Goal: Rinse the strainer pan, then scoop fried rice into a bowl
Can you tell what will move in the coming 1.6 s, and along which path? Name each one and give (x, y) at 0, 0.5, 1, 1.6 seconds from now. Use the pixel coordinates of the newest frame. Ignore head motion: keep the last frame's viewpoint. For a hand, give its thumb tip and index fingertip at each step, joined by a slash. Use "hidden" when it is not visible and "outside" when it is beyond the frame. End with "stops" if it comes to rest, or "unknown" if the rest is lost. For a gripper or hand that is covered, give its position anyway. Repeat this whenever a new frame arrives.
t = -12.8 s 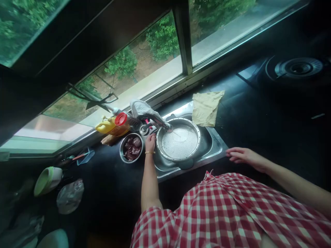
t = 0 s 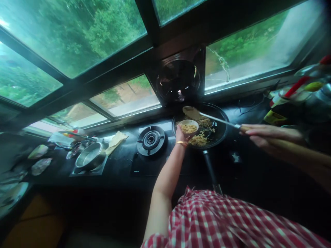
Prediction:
small white bowl: (188, 127) (179, 133) (171, 142) (172, 145)
metal spatula with wooden handle: hidden (239, 137) (242, 125) (238, 135)
left hand: (178, 125)/(183, 126) (168, 132)/(170, 129) (161, 141)/(163, 138) (161, 143)/(164, 141)

